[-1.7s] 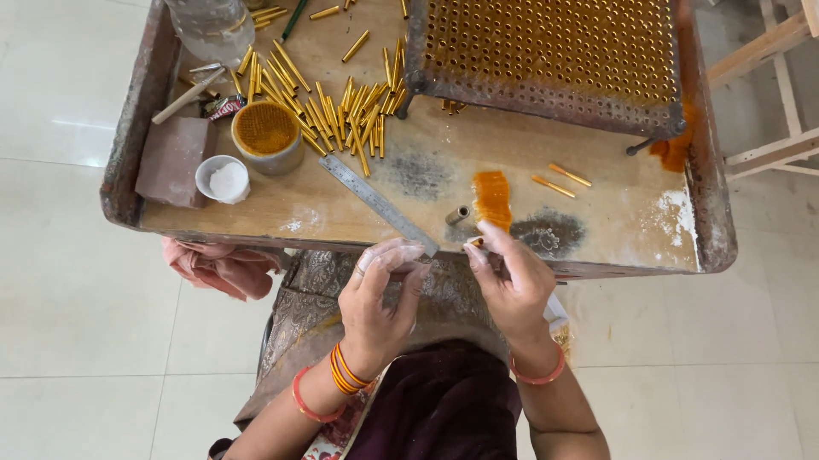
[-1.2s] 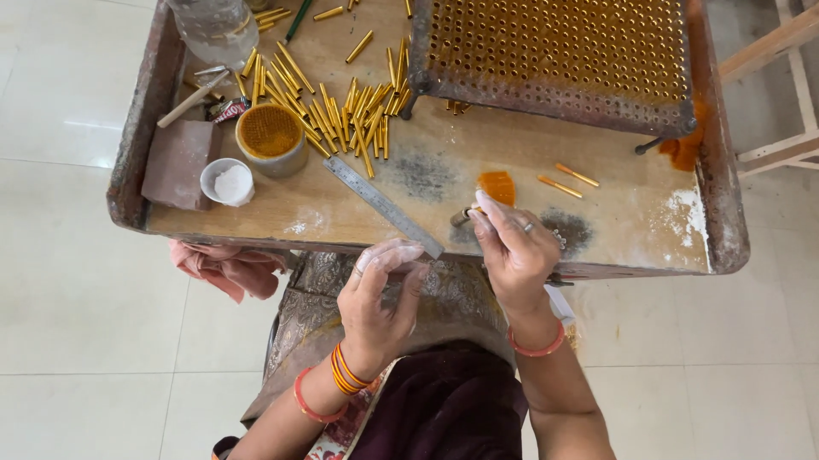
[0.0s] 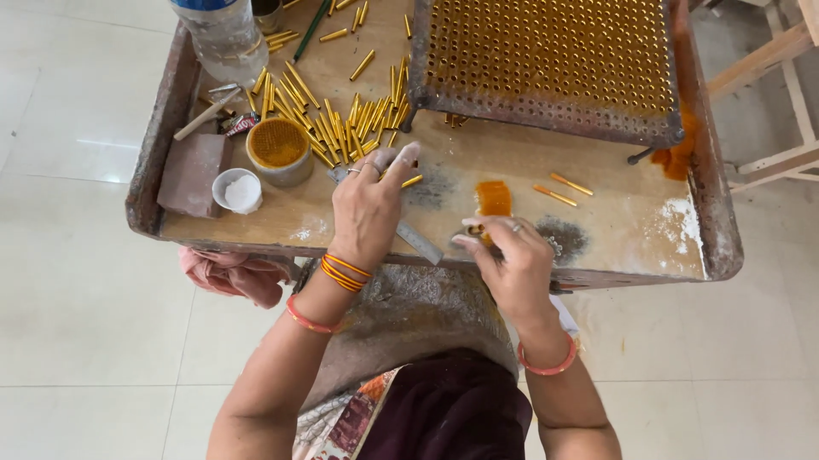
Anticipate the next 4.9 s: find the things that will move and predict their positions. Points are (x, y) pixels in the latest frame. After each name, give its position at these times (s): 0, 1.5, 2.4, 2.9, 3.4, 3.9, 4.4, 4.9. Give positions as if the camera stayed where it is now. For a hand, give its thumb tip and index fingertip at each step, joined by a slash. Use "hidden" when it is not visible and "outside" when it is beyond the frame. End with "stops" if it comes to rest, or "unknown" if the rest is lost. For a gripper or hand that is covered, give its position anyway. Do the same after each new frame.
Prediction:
gold metal ferrule tube: (475, 230) (464, 229) (493, 293) (468, 299) (446, 285) (438, 265) (435, 264) (441, 272)
left hand: (395, 175)/(412, 146) (425, 246)/(422, 236) (473, 314)/(458, 282) (461, 311)/(461, 281) (411, 282)/(397, 259) (416, 275)/(395, 246) (417, 273)/(393, 245) (412, 278)/(395, 245)
right hand: (463, 236)/(472, 219) (459, 240)/(468, 212) (508, 290)/(508, 283) (498, 294)/(503, 292) (451, 293)/(452, 276) (444, 279)/(445, 261) (443, 279)/(442, 262) (450, 283)/(447, 265)

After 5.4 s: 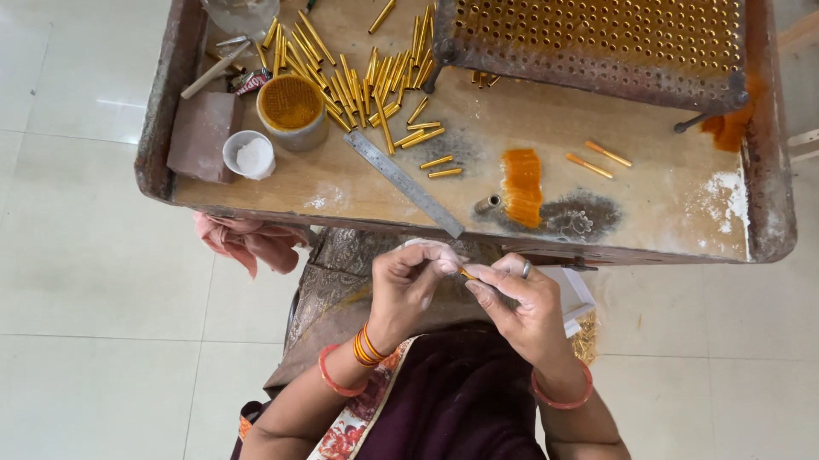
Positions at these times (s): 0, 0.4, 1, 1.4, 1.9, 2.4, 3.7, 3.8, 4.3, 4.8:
gold metal ferrule tube: (468, 275) (464, 257) (464, 242) (466, 243) (482, 246) (567, 171) (579, 171) stops
gold metal ferrule tube: (445, 172) (445, 172) (445, 172) (445, 172) (445, 172) (463, 167) (501, 198) (513, 213) (507, 235) (501, 255)
tuft of orange bristles: hidden hidden hidden hidden hidden hidden (526, 226) (513, 244) (512, 272) (537, 256)
left hand: (450, 263)/(454, 262) (415, 248)/(417, 223) (436, 248)/(417, 218) (436, 252)/(426, 216) (434, 248)/(430, 218) (456, 174)/(449, 164) (496, 246)/(500, 207) (504, 251)/(512, 220) (496, 253)/(505, 260) (483, 258)/(489, 246)
right hand: (471, 287)/(471, 265) (470, 270)/(471, 251) (467, 259)/(468, 239) (467, 258)/(468, 239) (493, 253)/(496, 235) (542, 191)/(547, 179) (540, 234)/(542, 228) (528, 257)/(531, 252) (499, 275)/(515, 254) (535, 256)/(532, 251)

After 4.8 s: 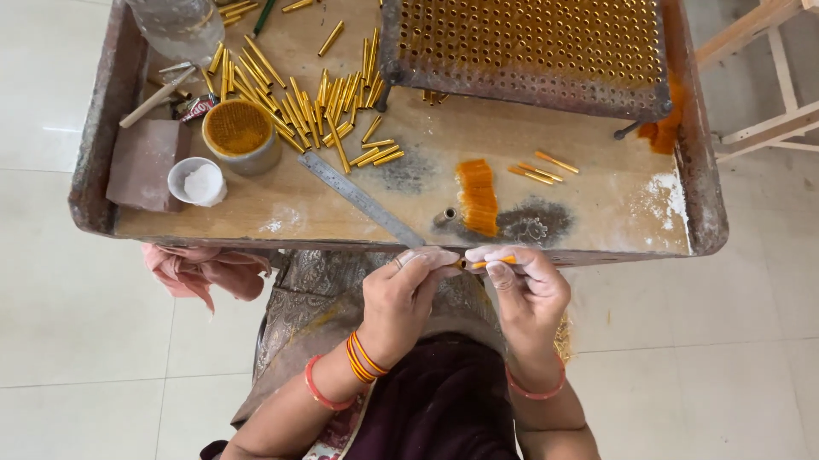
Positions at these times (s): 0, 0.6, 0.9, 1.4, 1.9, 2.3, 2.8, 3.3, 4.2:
gold metal ferrule tube: (458, 263) (453, 259) (449, 258) (479, 263) (472, 264) (470, 209) (471, 216) (463, 208) (464, 205)
gold metal ferrule tube: (389, 157) (389, 157) (389, 157) (389, 157) (389, 157) (389, 157) (403, 151) (406, 156) (408, 194)
tuft of orange bristles: (495, 262) (462, 260) hidden hidden hidden hidden hidden hidden hidden
left hand: (444, 266)/(448, 254) (441, 265)/(439, 253) (438, 266)/(429, 252) (464, 285)/(453, 258) (455, 278)/(450, 268) (424, 254)/(423, 248) (407, 169)/(402, 153) (405, 163)/(395, 151) (442, 271)/(441, 262)
right hand: (493, 262)/(490, 257) (458, 264)/(468, 239) (454, 260)/(463, 241) (490, 258)/(490, 251) (485, 264)/(487, 257) (473, 212)/(487, 201) (454, 224)/(466, 205) (442, 214)/(457, 196) (449, 217)/(463, 199)

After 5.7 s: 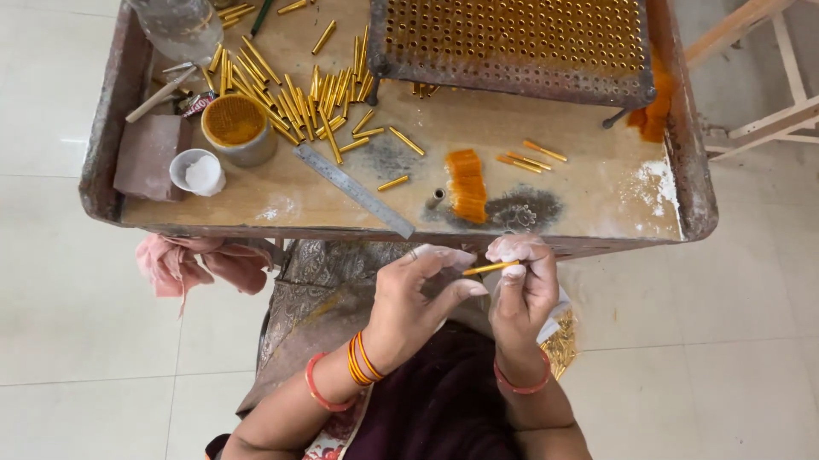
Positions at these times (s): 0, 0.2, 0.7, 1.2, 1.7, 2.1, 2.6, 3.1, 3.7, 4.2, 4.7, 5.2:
gold metal ferrule tube: (493, 267) (497, 271) (446, 274) (445, 285) (435, 270) (430, 256) (427, 240) (426, 241) (438, 262) (461, 270) (524, 190) (539, 170)
gold metal ferrule tube: (393, 183) (393, 183) (393, 183) (393, 183) (393, 183) (393, 183) (393, 183) (393, 183) (393, 183) (393, 183) (410, 180) (480, 251)
left hand: (475, 286)/(466, 257) (472, 279)/(470, 270) (446, 283)/(449, 276) (430, 273)/(428, 274) (393, 250)/(401, 241) (397, 252)/(379, 216) (397, 249)/(377, 217) (399, 247)/(379, 218) (415, 264)/(410, 237) (429, 245)/(434, 238) (412, 182)/(405, 170) (468, 258)/(478, 237)
right hand: (512, 265)/(509, 256) (514, 272)/(515, 261) (455, 295)/(465, 284) (447, 296)/(444, 273) (440, 284)/(437, 267) (434, 265)/(433, 249) (432, 257)/(431, 236) (431, 257)/(429, 237) (445, 276)/(444, 259) (472, 283)/(471, 266) (529, 201)/(535, 189) (496, 189)/(498, 180)

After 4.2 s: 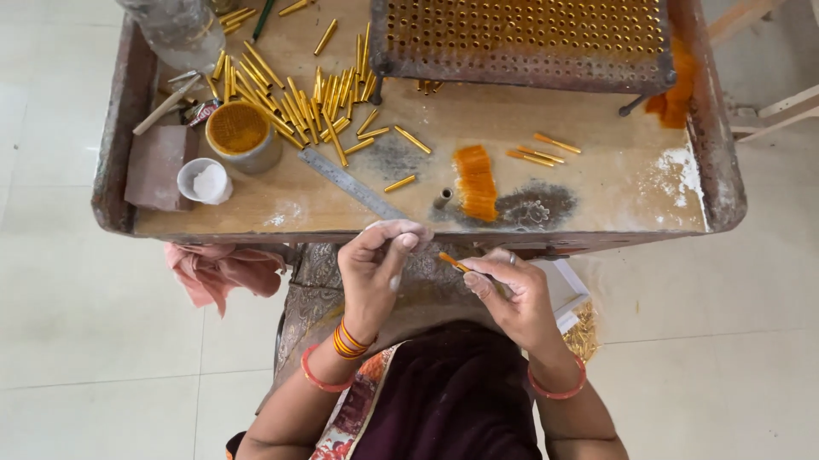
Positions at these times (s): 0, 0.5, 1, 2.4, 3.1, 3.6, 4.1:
gold metal ferrule tube: (457, 264) (519, 181) (535, 159) stops
gold metal ferrule tube: (399, 184) (398, 176) (473, 246) (450, 233) (447, 248) (445, 259) (444, 259)
tuft of orange bristles: hidden hidden (484, 177) (460, 267) (482, 258) (475, 257) hidden
left hand: (420, 241)/(425, 233) (400, 177)/(393, 165) (462, 253)/(470, 230) (448, 253)/(449, 247) (424, 257)/(429, 242) (431, 262)/(431, 253) (429, 262)/(430, 252)
right hand: (467, 278)/(464, 261) (521, 191)/(527, 179) (488, 181)/(490, 171) (467, 272)/(469, 261) (482, 256)/(480, 253) (471, 254)/(472, 251) (454, 266)/(453, 247)

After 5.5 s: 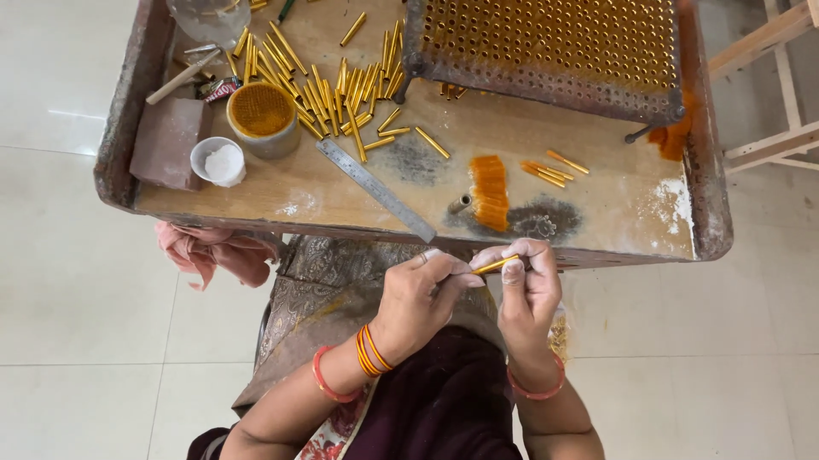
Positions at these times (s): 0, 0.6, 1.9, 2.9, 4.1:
gold metal ferrule tube: (495, 264) (498, 210) (473, 200) (470, 209) (500, 280)
gold metal ferrule tube: (433, 142) (433, 142) (432, 182) (416, 180) (416, 180)
left hand: (471, 280)/(468, 273) (453, 264)/(449, 253) (425, 197)/(443, 167) (445, 264)/(454, 257) (469, 280)/(476, 256)
right hand: (509, 259)/(507, 253) (503, 211)/(513, 204) (458, 206)/(477, 196) (457, 216)/(477, 202) (513, 279)/(513, 270)

